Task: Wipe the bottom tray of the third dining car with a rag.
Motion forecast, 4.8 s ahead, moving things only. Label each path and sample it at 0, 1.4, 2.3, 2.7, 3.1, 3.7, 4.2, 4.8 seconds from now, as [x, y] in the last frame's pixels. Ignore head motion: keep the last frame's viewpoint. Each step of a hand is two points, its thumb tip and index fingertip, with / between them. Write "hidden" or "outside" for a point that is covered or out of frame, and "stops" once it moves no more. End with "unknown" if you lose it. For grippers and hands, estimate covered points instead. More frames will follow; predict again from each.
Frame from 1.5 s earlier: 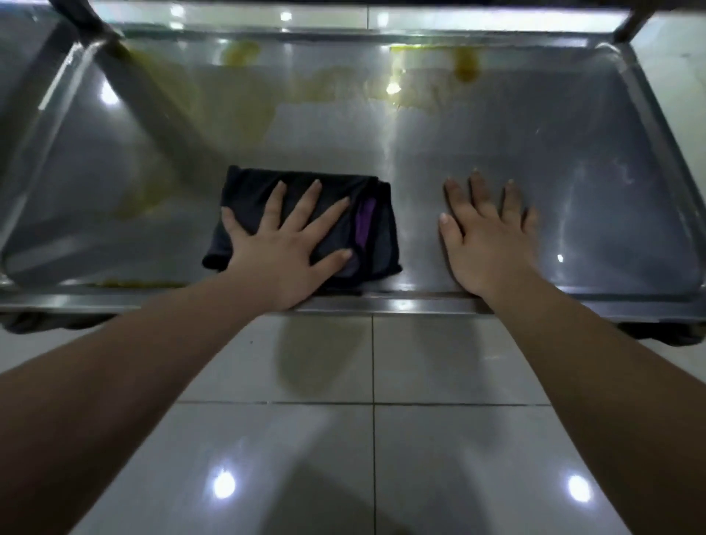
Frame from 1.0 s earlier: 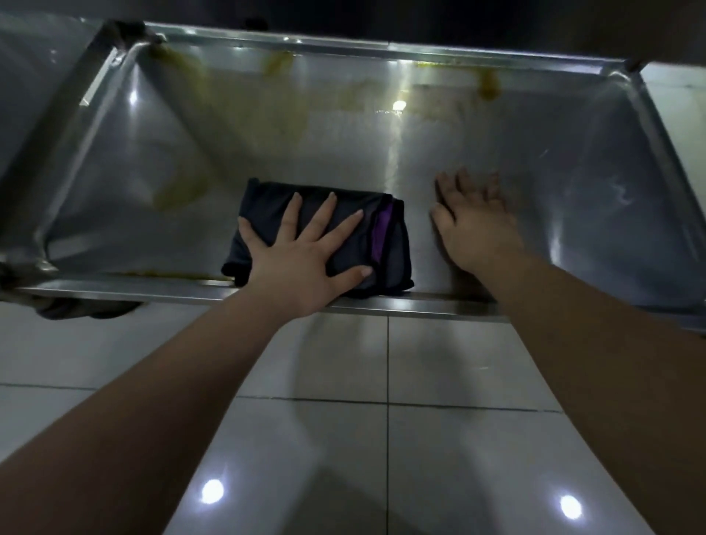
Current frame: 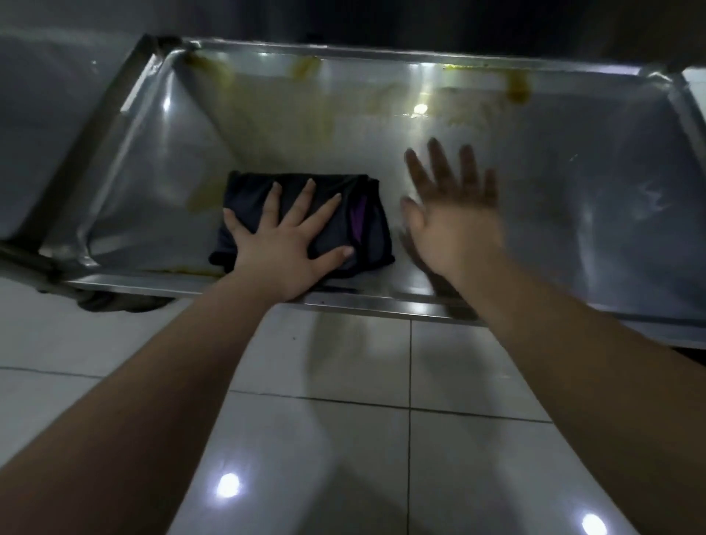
dark folded rag with purple lining: [302, 223] [297, 147] [302, 146] [255, 231] [225, 229] [248, 234] [191, 232] [184, 170]
left hand: [350, 246]/[336, 191] [350, 158]/[335, 118] [353, 159]/[341, 120] [319, 250]/[306, 193] [283, 251]/[267, 192] [307, 258]/[291, 199] [252, 251]/[233, 194] [241, 187]/[223, 138]
right hand: [406, 200]/[414, 152] [379, 195]/[387, 163] [381, 195]/[388, 165] [382, 199]/[388, 164] [381, 199]/[387, 165] [368, 206]/[374, 172] [286, 196]/[294, 175] [269, 207]/[286, 172]

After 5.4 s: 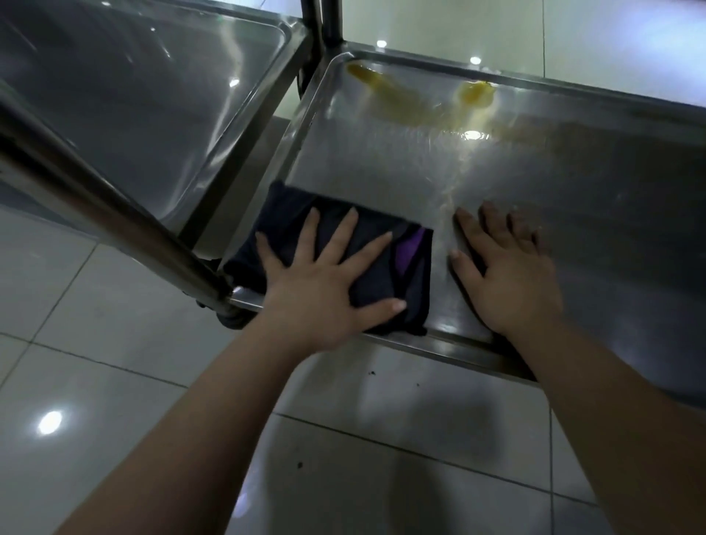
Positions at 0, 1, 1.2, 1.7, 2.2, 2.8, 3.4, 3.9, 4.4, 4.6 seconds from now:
dark folded rag with purple lining: [333, 259] [361, 271] [367, 274] [515, 247] [521, 195] [534, 193] [559, 247] [597, 226] [561, 293] [565, 325]
left hand: [403, 299]/[389, 227] [441, 309]/[416, 237] [444, 309]/[421, 235] [603, 286]/[578, 220] [603, 230]/[575, 174] [620, 224]/[595, 173] [651, 285]/[628, 224] [686, 264]/[659, 208] [658, 336]/[615, 263] [661, 374]/[614, 296]
right hand: [456, 250]/[462, 209] [478, 240]/[483, 198] [581, 247]/[587, 214] [605, 258]/[615, 219] [608, 257]/[618, 216] [622, 265]/[633, 226] [673, 307]/[679, 262] [671, 307]/[705, 263] [651, 322]/[697, 265] [650, 320]/[693, 266]

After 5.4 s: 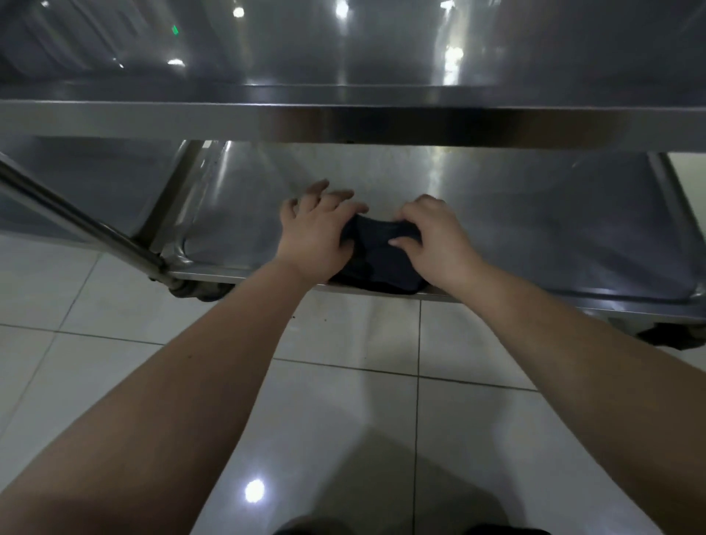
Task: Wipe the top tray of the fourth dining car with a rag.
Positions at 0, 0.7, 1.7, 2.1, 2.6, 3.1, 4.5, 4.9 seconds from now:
dark folded rag with purple lining: [373, 252] [465, 212] hidden hidden hidden hidden hidden hidden
left hand: [346, 241]/[361, 203] [381, 172]/[400, 153] unknown
right hand: [395, 235]/[397, 227] [522, 206]/[521, 188] unknown

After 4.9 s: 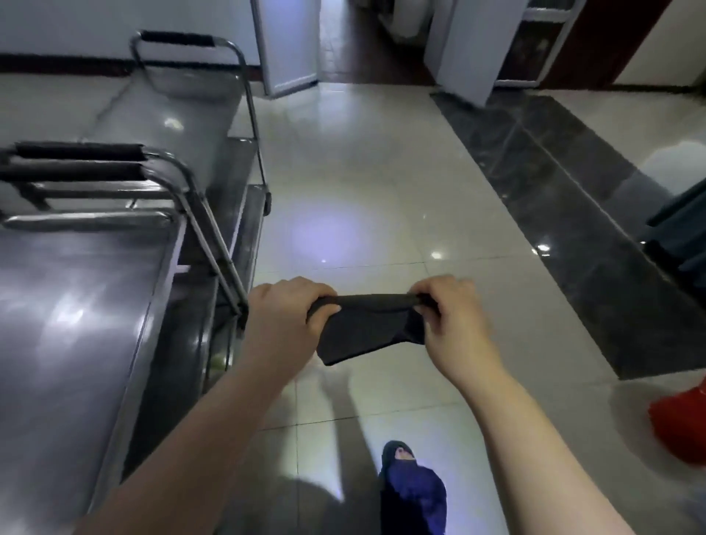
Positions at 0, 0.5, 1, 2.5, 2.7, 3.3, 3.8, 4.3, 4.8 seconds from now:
dark folded rag with purple lining: [371, 323] [269, 315] [223, 333] [193, 359] [194, 341] [163, 319] [190, 318] [175, 295] [201, 292]
left hand: [332, 302]/[332, 301] [237, 331]/[241, 327] [200, 360]/[194, 358] [154, 394]/[139, 395] [149, 377]/[136, 377] [160, 352]/[140, 353] stops
right hand: [427, 307]/[411, 300] [292, 277]/[281, 284] [235, 299]/[227, 303] [186, 374]/[167, 375] [189, 360]/[168, 358] [153, 341]/[134, 334] [186, 337]/[166, 333] [167, 311]/[150, 305] [201, 306]/[185, 303]

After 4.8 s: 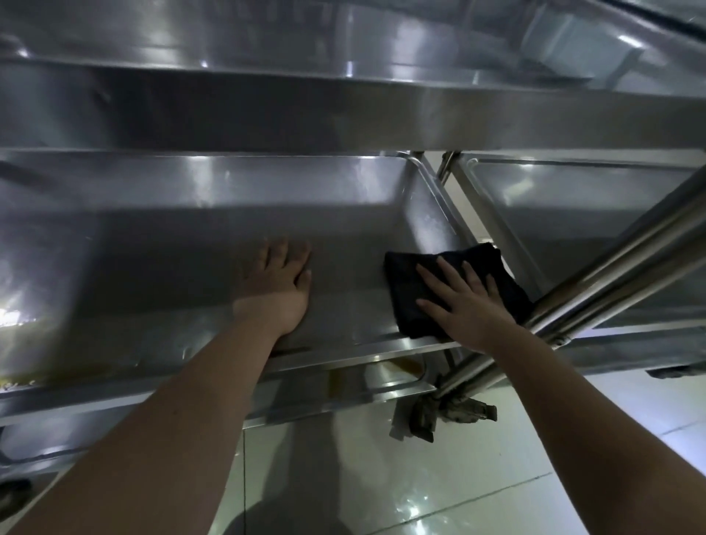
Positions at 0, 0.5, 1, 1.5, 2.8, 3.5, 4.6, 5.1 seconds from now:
dark folded rag with purple lining: [453, 290] [432, 240] [377, 302] [363, 300] [160, 318] [161, 321] [29, 342] outside
left hand: [306, 266]/[305, 237] [308, 267]/[308, 243] [297, 259]/[300, 235] [399, 295]/[394, 262] [219, 314]/[201, 267] [226, 325]/[210, 273] [108, 346]/[89, 285] [41, 327]/[26, 280]
right hand: [420, 302]/[418, 271] [400, 245]/[402, 219] [325, 307]/[337, 267] [412, 286]/[415, 261] [261, 280]/[257, 240] [236, 287]/[236, 258] [133, 287]/[135, 247] [111, 309]/[115, 270]

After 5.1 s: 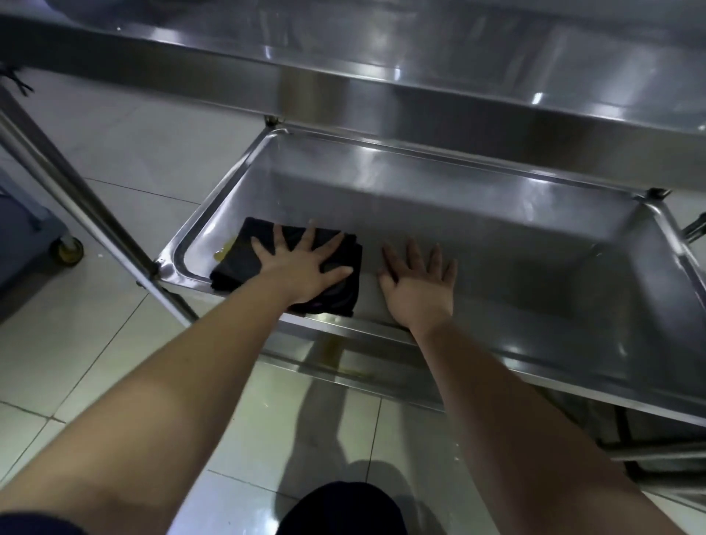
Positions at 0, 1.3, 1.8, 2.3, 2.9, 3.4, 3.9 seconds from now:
dark folded rag with purple lining: [289, 267] [262, 273] [255, 221] [248, 229] [231, 263] [227, 280] [329, 292]
left hand: [350, 267]/[340, 231] [321, 281]/[307, 238] [311, 233]/[299, 196] [304, 241]/[293, 201] [290, 278]/[277, 230] [294, 295]/[280, 246] [400, 315]/[381, 260]
right hand: [383, 269]/[387, 241] [348, 260]/[344, 233] [341, 268]/[339, 241] [340, 269]/[340, 243] [338, 272]/[339, 245] [340, 272]/[339, 250] [465, 292]/[462, 267]

